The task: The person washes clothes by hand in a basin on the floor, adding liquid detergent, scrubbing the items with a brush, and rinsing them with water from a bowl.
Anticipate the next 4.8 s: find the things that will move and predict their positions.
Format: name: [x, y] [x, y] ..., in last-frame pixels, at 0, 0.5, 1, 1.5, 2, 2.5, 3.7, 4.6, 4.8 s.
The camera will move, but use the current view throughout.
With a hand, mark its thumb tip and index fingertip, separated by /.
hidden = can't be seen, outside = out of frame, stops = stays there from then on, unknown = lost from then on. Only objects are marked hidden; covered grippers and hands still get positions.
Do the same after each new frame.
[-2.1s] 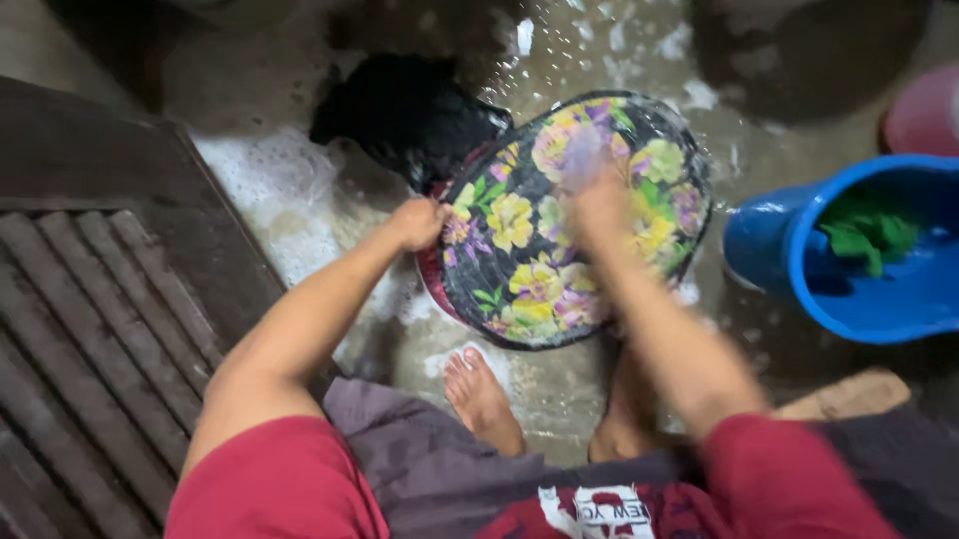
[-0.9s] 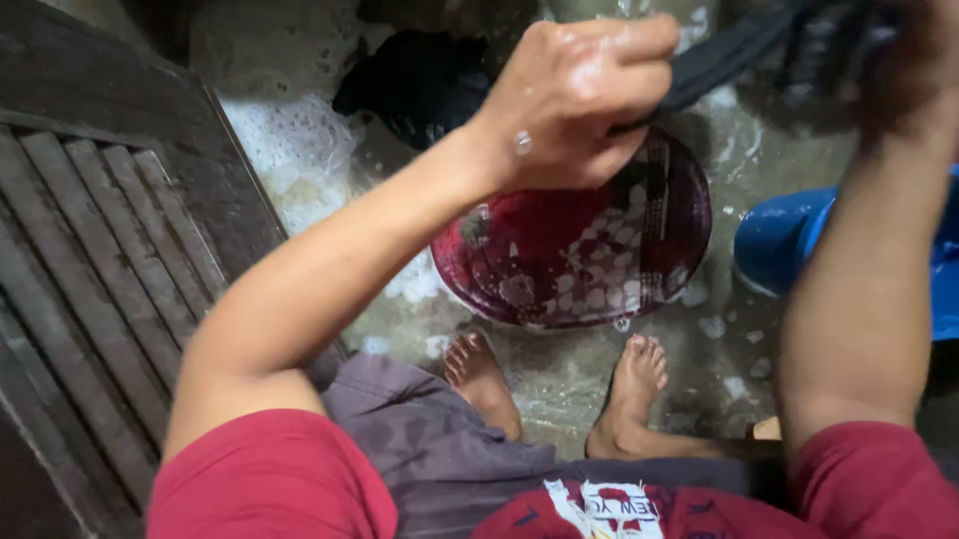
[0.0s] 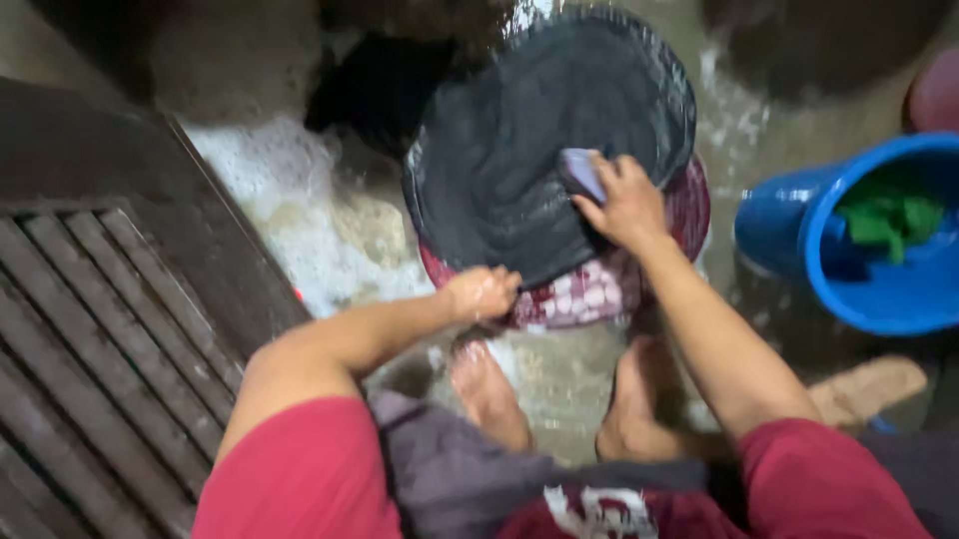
black oval mat with yellow floral print: [551, 150] [559, 131] [555, 160] [593, 192] [585, 170] [582, 174] [573, 176] [566, 226] [560, 238]
lavender scrub brush: [584, 175] [511, 238] [615, 175] [680, 123] [551, 200] [495, 245] [597, 132] [571, 323] [571, 323]
left hand: [497, 305]/[499, 297] [478, 306]/[489, 291] [446, 183]/[400, 157] [562, 287]/[565, 277] [482, 299]/[485, 287] [461, 312]/[457, 296] [495, 263]/[489, 246] [488, 282]/[495, 258] [488, 288]/[487, 221]
right hand: [571, 205]/[586, 158] [524, 246]/[530, 202] [590, 181]/[630, 148] [650, 133]/[661, 112] [549, 219]/[557, 180] [507, 265]/[507, 222] [593, 164]/[622, 120] [645, 217]/[656, 174] [640, 231]/[655, 178]

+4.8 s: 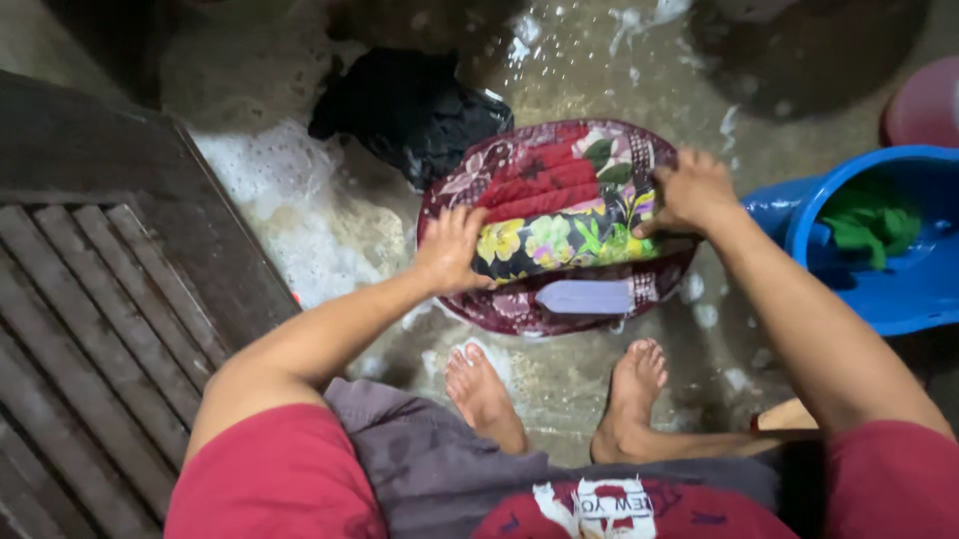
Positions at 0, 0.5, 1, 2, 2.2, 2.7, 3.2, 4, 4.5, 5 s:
black oval mat with yellow floral print: [562, 240] [568, 217] [558, 220] [543, 183] [553, 173] [558, 149] [601, 197] [627, 236] outside outside
left hand: [491, 286]/[492, 222] [470, 233]/[485, 202] [470, 242]/[481, 174] [515, 161]/[526, 144] [488, 137]/[501, 119] [454, 160]/[464, 113] [503, 294]/[539, 276] [558, 316]/[575, 322] [770, 260]/[796, 179] [902, 236]/[941, 176]
right hand: [639, 235]/[654, 185] [652, 237]/[657, 206] [608, 242]/[640, 212] [547, 235]/[530, 246] [565, 223]/[543, 221] [643, 129]/[676, 125] [732, 100]/[745, 110] [723, 106]/[728, 113] unknown

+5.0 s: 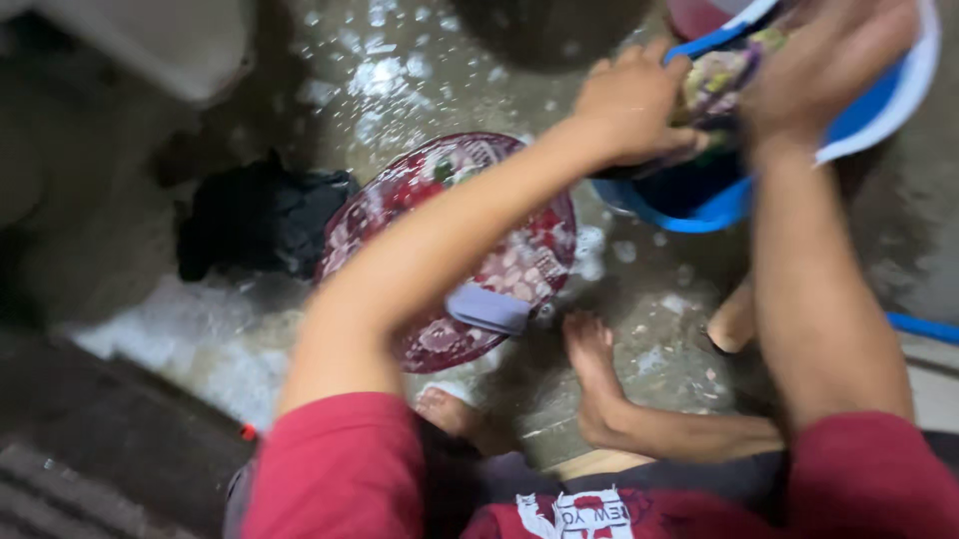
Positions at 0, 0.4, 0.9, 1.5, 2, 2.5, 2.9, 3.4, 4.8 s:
black oval mat with yellow floral print: [727, 87] [549, 188] stops
lavender scrub brush: [489, 308] [446, 293] [326, 248] [478, 163] [323, 332] [419, 229] [465, 255] [362, 215] [491, 145]
left hand: [676, 129]/[674, 63] [360, 324]/[357, 321] [314, 307]/[310, 298] [334, 301]/[319, 297] [306, 295]/[326, 308] [346, 300]/[336, 290] [354, 301]/[335, 284] [330, 285]/[324, 284] [308, 279]/[308, 284]
right hand: [710, 48]/[734, 26] [478, 314]/[448, 283] [335, 273]/[339, 232] [467, 184]/[493, 138] [343, 346]/[322, 312] [428, 251]/[437, 210] [486, 282]/[482, 252] [377, 234]/[386, 192] [475, 171]/[497, 135]

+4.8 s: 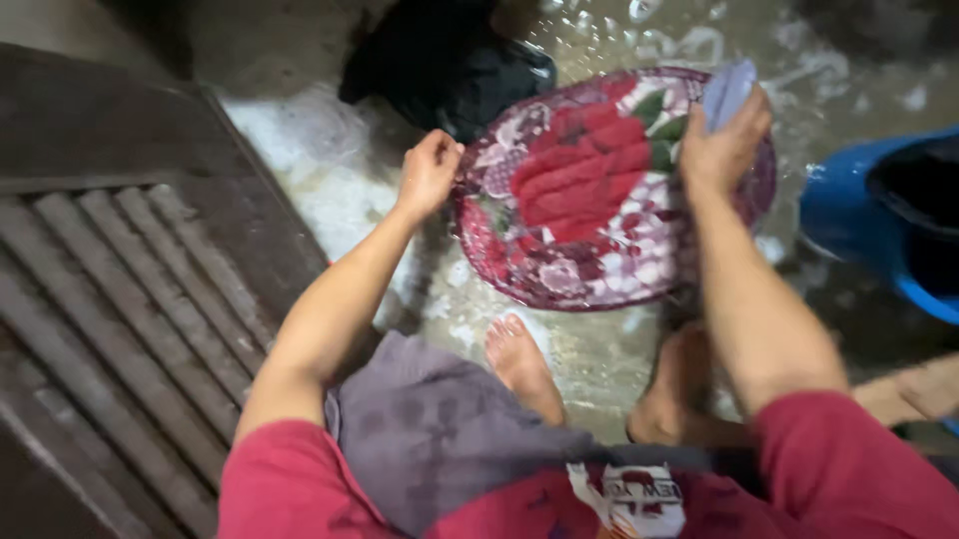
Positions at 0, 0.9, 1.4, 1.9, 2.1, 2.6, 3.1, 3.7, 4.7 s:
lavender scrub brush: [728, 96] [687, 60] [669, 185] [498, 120] [459, 248] [669, 70] [663, 197] [453, 258] [744, 233]
left hand: [459, 152]/[454, 157] [453, 181]/[454, 152] [457, 178]/[447, 150] [429, 141]/[429, 141] [431, 133]/[427, 136] [459, 168]/[455, 163] [482, 165]/[476, 163] [449, 134]/[441, 133] [537, 175]/[519, 93]
right hand: [683, 118]/[733, 88] [643, 106]/[674, 78] [651, 216]/[675, 184] [492, 152]/[520, 115] [478, 256]/[462, 219] [630, 123]/[691, 86] [656, 223]/[681, 187] [471, 267]/[459, 240] [745, 258]/[746, 247]

